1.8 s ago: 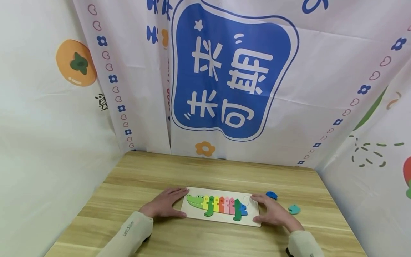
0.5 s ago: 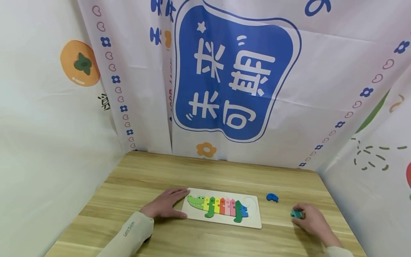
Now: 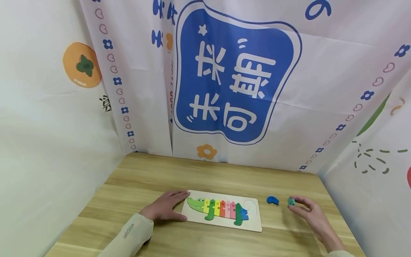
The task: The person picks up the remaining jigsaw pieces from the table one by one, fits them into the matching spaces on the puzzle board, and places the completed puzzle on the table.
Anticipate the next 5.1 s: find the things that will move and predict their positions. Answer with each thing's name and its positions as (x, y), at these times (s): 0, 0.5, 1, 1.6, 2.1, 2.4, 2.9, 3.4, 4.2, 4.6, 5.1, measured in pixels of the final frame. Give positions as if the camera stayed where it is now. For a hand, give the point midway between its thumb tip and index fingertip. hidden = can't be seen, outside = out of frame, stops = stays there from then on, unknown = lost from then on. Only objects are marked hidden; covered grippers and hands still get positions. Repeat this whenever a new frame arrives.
teal jigsaw piece: (292, 202) (285, 201) (280, 203) (281, 203) (277, 200) (276, 199) (262, 200) (254, 206) (252, 210) stops
right hand: (283, 200) (278, 200) (273, 200) (271, 199) (269, 196) (267, 198) (255, 199) (248, 204) (246, 209) stops

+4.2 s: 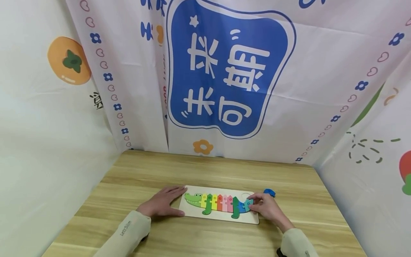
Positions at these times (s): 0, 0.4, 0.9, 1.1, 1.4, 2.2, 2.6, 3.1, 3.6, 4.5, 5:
dark blue curved jigsaw piece: (270, 193) (270, 193) (270, 193) (270, 193) (270, 193) (270, 193) (270, 193) (270, 193) (270, 193) (266, 192) (262, 185)
right hand: (243, 203) (242, 203) (242, 204) (242, 204) (242, 204) (243, 206) (242, 205) (242, 204) (260, 189) (259, 193) (256, 184)

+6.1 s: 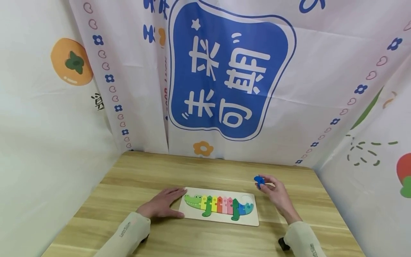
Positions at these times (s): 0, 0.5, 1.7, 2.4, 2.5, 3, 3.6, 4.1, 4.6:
dark blue curved jigsaw piece: (259, 181) (257, 182) (247, 196) stops
right hand: (255, 179) (252, 181) (244, 195) (243, 197) stops

